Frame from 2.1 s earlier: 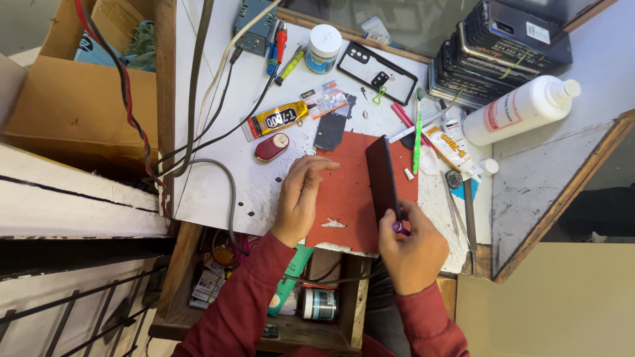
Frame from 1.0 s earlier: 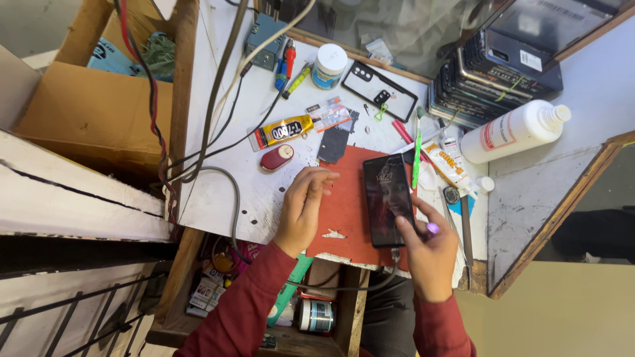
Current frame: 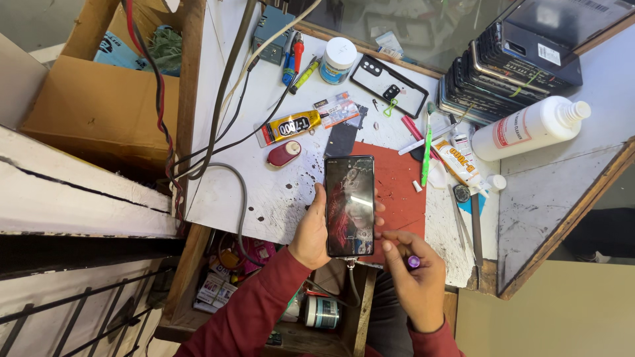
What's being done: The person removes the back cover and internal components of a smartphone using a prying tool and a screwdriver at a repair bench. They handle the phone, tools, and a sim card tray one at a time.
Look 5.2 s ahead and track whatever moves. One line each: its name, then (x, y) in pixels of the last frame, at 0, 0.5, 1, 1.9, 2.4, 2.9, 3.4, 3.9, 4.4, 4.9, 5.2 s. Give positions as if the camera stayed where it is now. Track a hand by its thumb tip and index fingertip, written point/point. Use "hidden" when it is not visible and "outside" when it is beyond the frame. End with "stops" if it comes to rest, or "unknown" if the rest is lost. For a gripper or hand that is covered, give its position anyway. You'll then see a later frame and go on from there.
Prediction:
purple screwdriver: (412, 261) (409, 259) (395, 251) (431, 215) (434, 216) (436, 217) (434, 217) (440, 229) stops
right hand: (386, 245)/(385, 236) (383, 245)/(385, 237) (368, 245)/(370, 233) (431, 220)/(433, 206) (434, 222)/(436, 207) (436, 222)/(443, 211) (434, 221)/(442, 217) (477, 201)/(490, 196) (472, 197)/(476, 193) stops

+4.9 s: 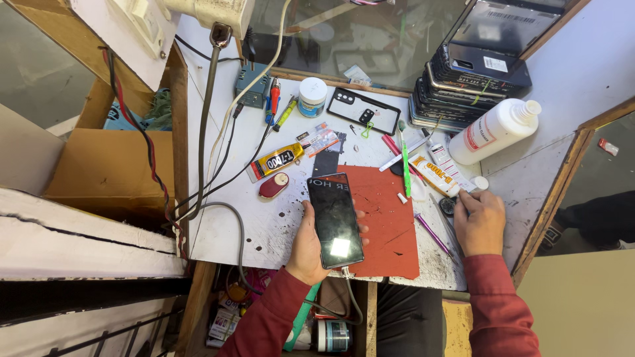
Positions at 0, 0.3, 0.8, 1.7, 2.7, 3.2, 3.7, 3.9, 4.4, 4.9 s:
black smartphone: (335, 220) (335, 219) (335, 218) (335, 217) (367, 256) stops
SIM card tray with white SIM: hidden hidden hidden (479, 215) (391, 214) (385, 216) stops
left hand: (303, 200)/(350, 203) (305, 199)/(350, 202) (305, 199)/(350, 201) (304, 197)/(350, 200) (343, 241)/(385, 254) (343, 240)/(378, 262) (345, 237)/(378, 269) (344, 234)/(380, 268) stops
right hand: (459, 200)/(459, 192) (460, 203)/(461, 193) (463, 209)/(462, 191) (466, 213)/(479, 197) (398, 217)/(394, 202) (388, 221)/(387, 208) (387, 219)/(387, 215) stops

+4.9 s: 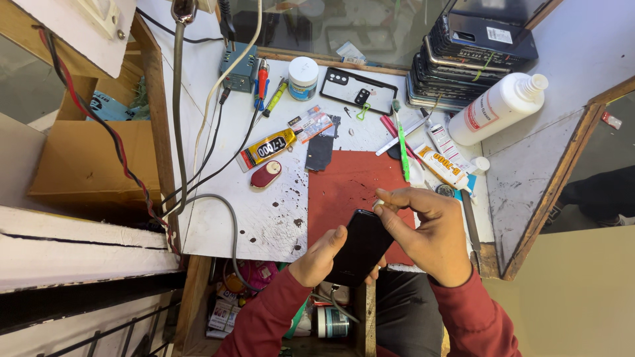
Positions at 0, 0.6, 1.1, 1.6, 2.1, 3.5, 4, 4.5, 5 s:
black smartphone: (361, 248) (362, 245) (350, 230) (350, 231) (348, 230) (325, 214) (309, 206) stops
SIM card tray with white SIM: (378, 205) (409, 174) (381, 178) (355, 181) (351, 178) hidden (348, 187) stops
left hand: (340, 224)/(377, 255) (337, 218)/(380, 245) (324, 201)/(368, 219) (329, 201)/(371, 224) (325, 200)/(367, 217) (290, 191)/(342, 193) (269, 192)/(321, 182) stops
right hand: (381, 211)/(381, 203) (416, 176)/(417, 165) (389, 183)/(391, 172) (367, 184)/(359, 180) (362, 185)/(361, 179) (360, 167)/(360, 167) (349, 197)/(349, 191) (392, 120)/(393, 115) (375, 95)/(375, 88)

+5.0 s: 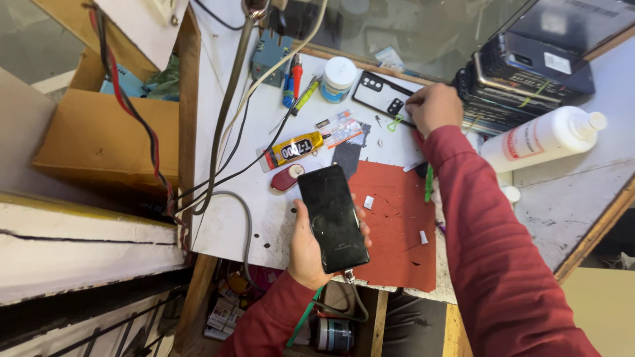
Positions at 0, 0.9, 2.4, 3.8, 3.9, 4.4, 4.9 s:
right hand: (409, 109)/(409, 101) (415, 180)/(413, 170) (374, 203)/(374, 200) (371, 201)/(378, 200) (371, 200)/(377, 200) (373, 198)/(376, 198) (376, 201)/(364, 191)

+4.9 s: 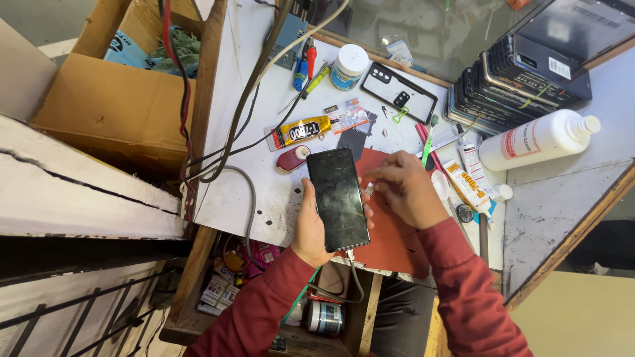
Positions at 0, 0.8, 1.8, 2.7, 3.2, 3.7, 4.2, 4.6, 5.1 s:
black smartphone: (338, 200) (341, 199) (344, 201) (369, 228) (376, 232) (383, 241) stops
SIM card tray with white SIM: (369, 188) (400, 184) (411, 190) (420, 181) (432, 183) (407, 207) (403, 209) (397, 211) (395, 209)
left hand: (304, 178)/(357, 179) (307, 177)/(359, 179) (311, 178)/(362, 184) (345, 202)/(388, 233) (352, 209)/(391, 242) (363, 224)/(388, 253) stops
right hand: (380, 188)/(369, 177) (402, 189)/(403, 182) (414, 196)/(413, 187) (435, 176)/(430, 173) (436, 189)/(433, 173) (412, 217)/(408, 161) (415, 219)/(393, 159) (403, 217)/(374, 173) (399, 215)/(388, 192)

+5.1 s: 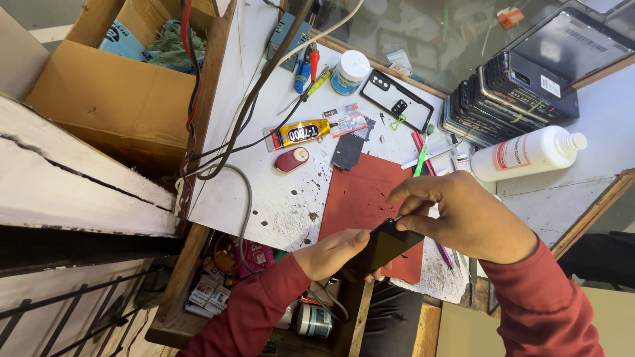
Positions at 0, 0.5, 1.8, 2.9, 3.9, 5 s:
black smartphone: (382, 248) (381, 247) (371, 245) (369, 246) (360, 234) (357, 228)
SIM card tray with white SIM: (397, 218) (390, 217) (387, 208) (386, 208) hidden hidden
left hand: (365, 231)/(385, 264) (363, 228)/(379, 266) (358, 224)/(378, 261) (355, 220)/(382, 262) (337, 202)/(381, 239) (329, 196)/(382, 222)
right hand: (402, 225)/(391, 201) (411, 226)/(397, 216) (398, 217)/(395, 206) (392, 222)/(393, 208) (444, 223)/(446, 213) outside

